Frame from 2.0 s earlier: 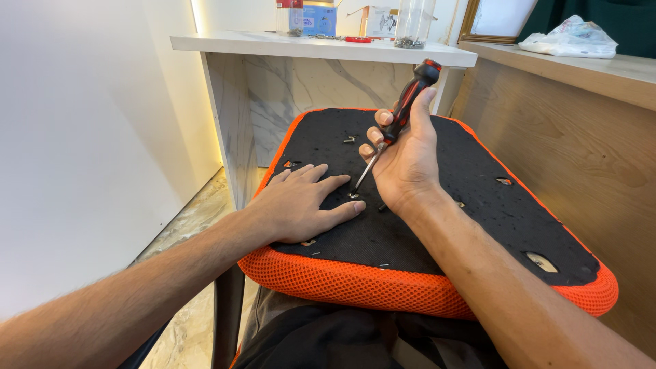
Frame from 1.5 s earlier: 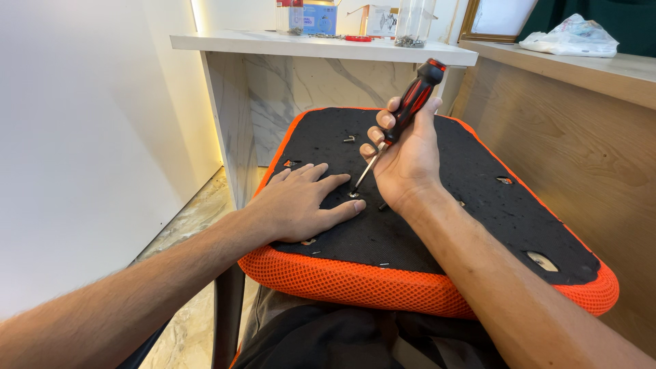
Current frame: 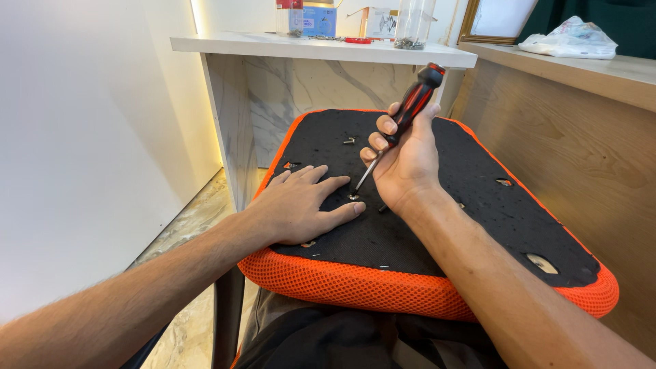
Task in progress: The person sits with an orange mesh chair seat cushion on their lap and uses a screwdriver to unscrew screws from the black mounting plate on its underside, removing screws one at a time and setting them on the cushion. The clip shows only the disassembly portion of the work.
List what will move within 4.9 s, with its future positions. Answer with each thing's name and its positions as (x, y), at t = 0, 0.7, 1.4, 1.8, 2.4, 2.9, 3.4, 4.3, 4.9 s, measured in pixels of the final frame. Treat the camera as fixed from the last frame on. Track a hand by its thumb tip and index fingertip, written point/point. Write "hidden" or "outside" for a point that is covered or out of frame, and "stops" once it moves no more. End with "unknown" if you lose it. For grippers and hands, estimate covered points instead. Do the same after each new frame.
right hand: (441, 95)/(394, 110) (457, 99)/(412, 111) (432, 94)/(397, 106) (429, 93)/(392, 104) (436, 98)/(404, 103) (423, 94)/(390, 102) (422, 93)/(388, 105) (457, 86)/(417, 93) (445, 80)/(408, 93)

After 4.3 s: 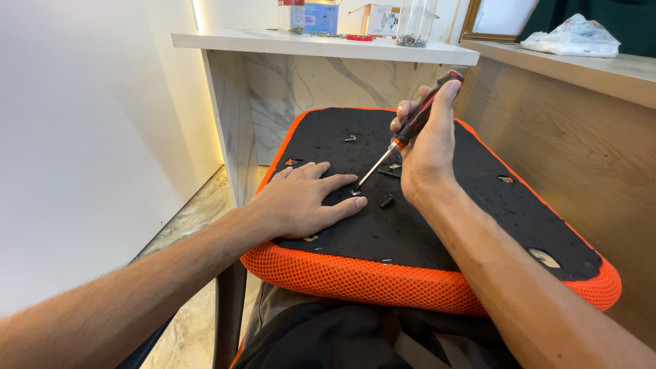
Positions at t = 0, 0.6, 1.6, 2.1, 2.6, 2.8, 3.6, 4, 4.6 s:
red and black screwdriver: (412, 124) (402, 121) (406, 120) (404, 119) (399, 115) (400, 115) (403, 118) (406, 121) (403, 117)
right hand: (461, 82)/(420, 90) (448, 76)/(411, 90) (463, 83)/(410, 91) (460, 82)/(415, 98) (451, 77)/(397, 93) (447, 81)/(404, 97) (452, 79)/(404, 90) (461, 85)/(410, 93) (450, 81)/(404, 90)

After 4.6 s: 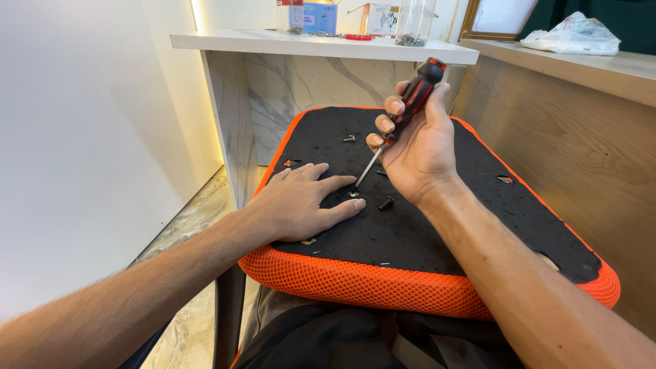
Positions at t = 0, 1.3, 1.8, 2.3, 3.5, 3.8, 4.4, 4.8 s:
red and black screwdriver: (402, 117) (404, 120) (406, 119) (407, 122) (410, 131) (419, 126) (415, 125) (409, 122)
right hand: (449, 80)/(403, 90) (455, 82)/(414, 101) (455, 82)/(407, 89) (461, 88)/(415, 99) (463, 91)/(420, 96) (475, 91)/(431, 90) (470, 87)/(424, 85) (451, 80)/(409, 88)

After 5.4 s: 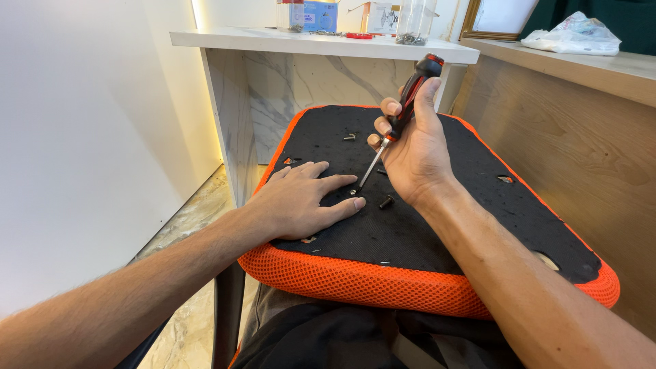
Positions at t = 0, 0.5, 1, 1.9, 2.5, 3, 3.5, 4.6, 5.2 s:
red and black screwdriver: (401, 116) (397, 119) (408, 119) (399, 117) (414, 146) (419, 155) (414, 151) (414, 152) (432, 166)
left hand: (358, 205)/(349, 181) (359, 206)/(351, 180) (358, 205)/(351, 182) (358, 205)/(351, 181) (346, 203)/(347, 191) (347, 198)/(346, 191) (355, 195)/(345, 189) (366, 156)/(368, 152) (365, 184)/(371, 179)
right hand: (444, 79)/(403, 96) (442, 81)/(395, 95) (457, 85)/(408, 88) (444, 83)/(397, 94) (457, 115)/(424, 121) (444, 122)/(423, 130) (446, 113)/(419, 120) (444, 114)/(421, 121) (440, 142)/(442, 160)

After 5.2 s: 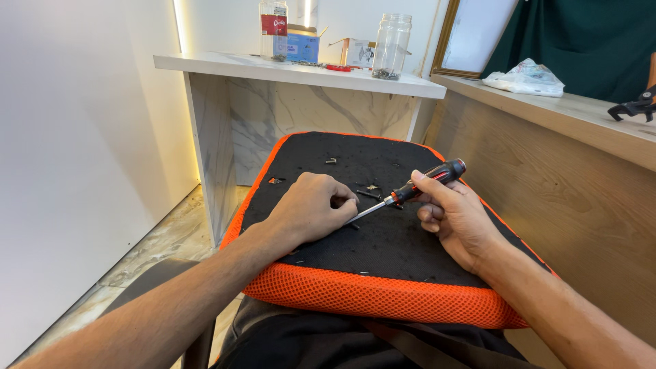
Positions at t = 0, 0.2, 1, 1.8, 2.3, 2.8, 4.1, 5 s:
red and black screwdriver: (410, 191) (415, 194) (433, 192) (433, 191) (431, 192) stops
left hand: (348, 207)/(354, 201) (354, 210)/(354, 205) (348, 218)/(352, 208) (350, 220)/(352, 210) stops
right hand: (417, 169)/(418, 185) (430, 181)/(423, 185) (448, 175)/(444, 182) (447, 174)/(445, 181) (446, 173)/(442, 180) stops

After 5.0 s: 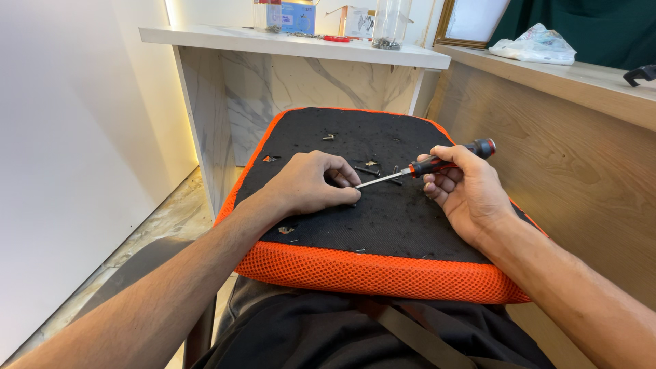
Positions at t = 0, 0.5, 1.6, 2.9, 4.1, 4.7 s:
red and black screwdriver: (427, 166) (428, 167) (430, 167) (441, 168) (430, 153) (410, 175)
right hand: (442, 148)/(439, 154) (444, 149)/(440, 156) (444, 148)/(441, 155) (454, 148)/(454, 156) (427, 150)/(432, 138) (365, 186)/(359, 178)

